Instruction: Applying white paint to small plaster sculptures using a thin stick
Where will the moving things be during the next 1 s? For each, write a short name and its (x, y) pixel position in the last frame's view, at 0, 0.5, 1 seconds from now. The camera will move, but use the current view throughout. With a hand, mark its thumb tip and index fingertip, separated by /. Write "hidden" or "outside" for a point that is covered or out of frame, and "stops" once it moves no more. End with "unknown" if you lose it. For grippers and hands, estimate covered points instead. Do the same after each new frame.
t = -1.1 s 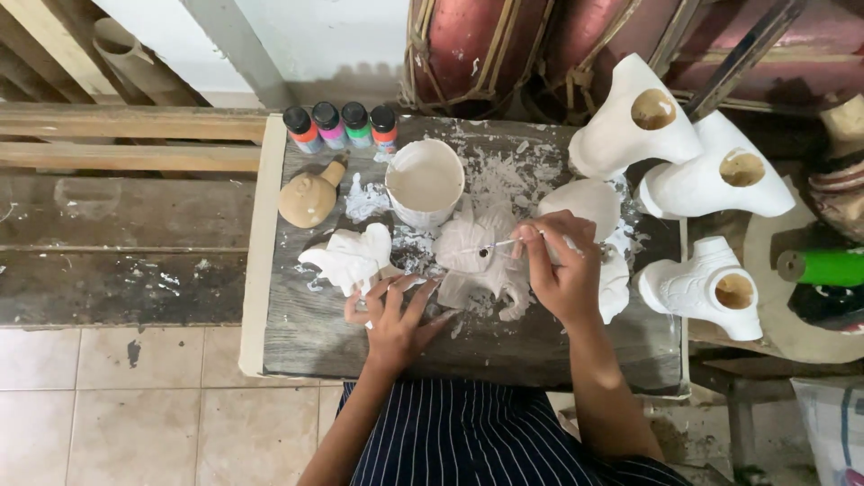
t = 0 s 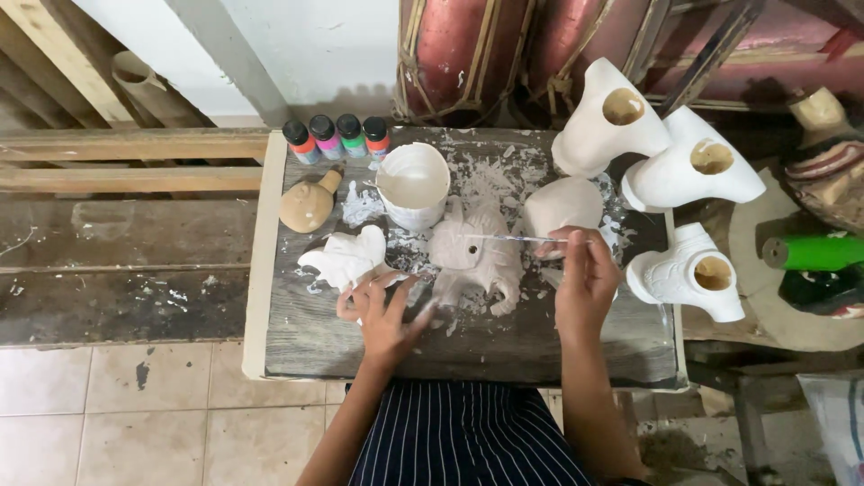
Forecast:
thin paint stick: (521, 239) (537, 257) (524, 224)
left hand: (436, 301)/(415, 279) (419, 296)/(411, 292) (415, 298)/(410, 294)
right hand: (579, 234)/(552, 240) (599, 268)/(577, 265) (587, 241)/(568, 231)

